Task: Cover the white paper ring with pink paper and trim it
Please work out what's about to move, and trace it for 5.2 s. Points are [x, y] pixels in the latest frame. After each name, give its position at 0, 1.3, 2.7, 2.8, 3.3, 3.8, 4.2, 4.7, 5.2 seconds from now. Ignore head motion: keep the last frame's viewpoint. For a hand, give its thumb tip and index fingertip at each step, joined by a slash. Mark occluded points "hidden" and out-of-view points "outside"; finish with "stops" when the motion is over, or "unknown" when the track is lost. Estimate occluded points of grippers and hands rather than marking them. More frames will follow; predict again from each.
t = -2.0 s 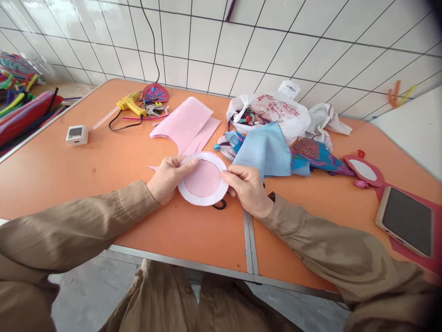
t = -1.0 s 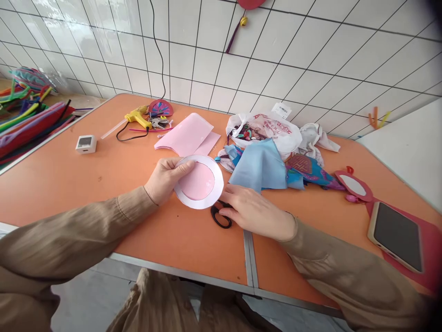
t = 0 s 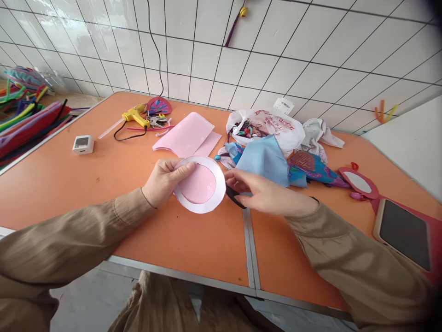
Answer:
black-handled scissors: [232, 193] [232, 180] [229, 183] stops

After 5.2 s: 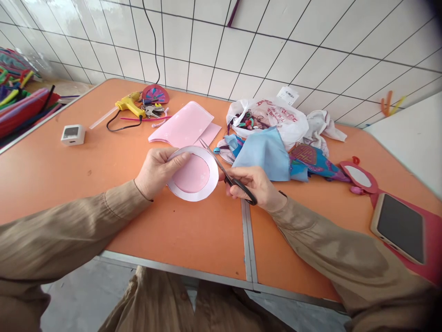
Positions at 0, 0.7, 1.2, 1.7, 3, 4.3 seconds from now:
right hand: [226, 189]/[216, 180] [225, 189]/[216, 182] [225, 191]/[216, 181] [224, 190]/[216, 181] [229, 190]/[220, 183] [228, 191]/[224, 186]

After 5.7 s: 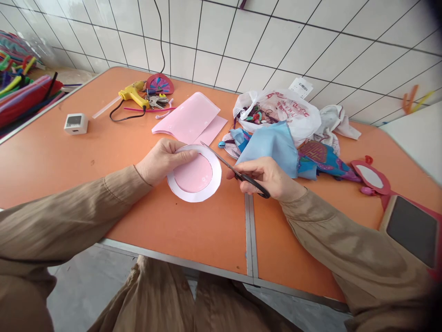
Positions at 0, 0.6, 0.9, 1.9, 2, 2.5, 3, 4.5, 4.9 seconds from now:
white paper ring with pink paper backing: [195, 172] [193, 173] [193, 173] [194, 179] [194, 179] [193, 179] [193, 180] [193, 184] [193, 184]
left hand: [205, 153]/[198, 162] [205, 153]/[200, 163] [204, 154]/[200, 162] [208, 161]/[202, 168] [208, 161]/[202, 168] [207, 161]/[202, 168] [209, 164]/[201, 169] [209, 168]/[202, 172] [208, 166]/[202, 173]

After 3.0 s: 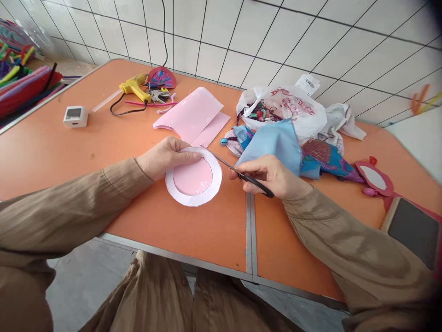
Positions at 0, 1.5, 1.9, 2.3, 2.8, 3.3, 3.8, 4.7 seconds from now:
white paper ring with pink paper backing: [194, 176] [194, 180] [194, 180] [193, 180] [193, 182] [192, 181] [191, 183] [188, 184]
left hand: [211, 160]/[202, 165] [210, 164]/[203, 168] [210, 162]/[203, 169] [210, 163]/[203, 169] [208, 166]/[201, 170] [208, 166]/[200, 171] [209, 169]/[200, 173] [204, 171]/[197, 175]

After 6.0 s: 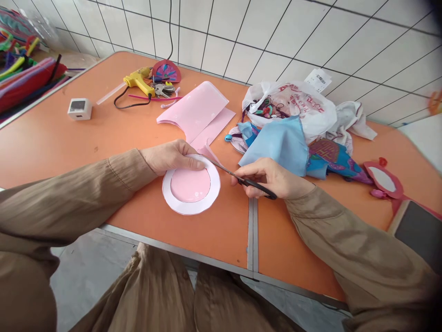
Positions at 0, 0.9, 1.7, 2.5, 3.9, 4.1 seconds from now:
white paper ring with pink paper backing: [191, 184] [194, 177] [202, 160] [220, 176] [224, 160] [223, 161]
black-handled scissors: [239, 178] [235, 170] [232, 197] stops
left hand: [209, 171]/[202, 174] [212, 162]/[202, 166] [215, 137]/[205, 151] [239, 157]/[224, 167] [218, 129]/[232, 145] [224, 142]/[219, 155]
right hand: [239, 194]/[235, 188] [230, 179]/[221, 162] [229, 188]/[221, 180] [235, 160]/[247, 172] [242, 149]/[251, 163] [242, 152]/[249, 165]

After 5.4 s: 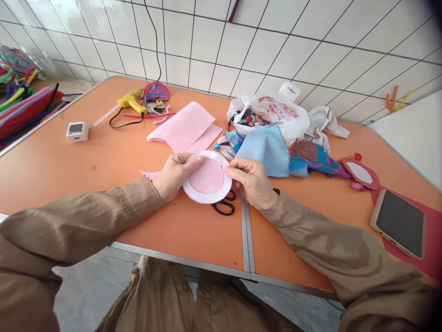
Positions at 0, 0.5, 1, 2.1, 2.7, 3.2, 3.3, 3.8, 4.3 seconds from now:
white paper ring with pink paper backing: [207, 176] [204, 175] [196, 168] [198, 174] [194, 174] stops
black-handled scissors: [222, 203] [222, 203] hidden [234, 179] [231, 166] [228, 169] [227, 169] stops
left hand: [209, 155]/[207, 167] [207, 155]/[199, 167] [197, 145]/[192, 159] [197, 148]/[192, 166] [199, 150]/[192, 165] [199, 152]/[194, 165] stops

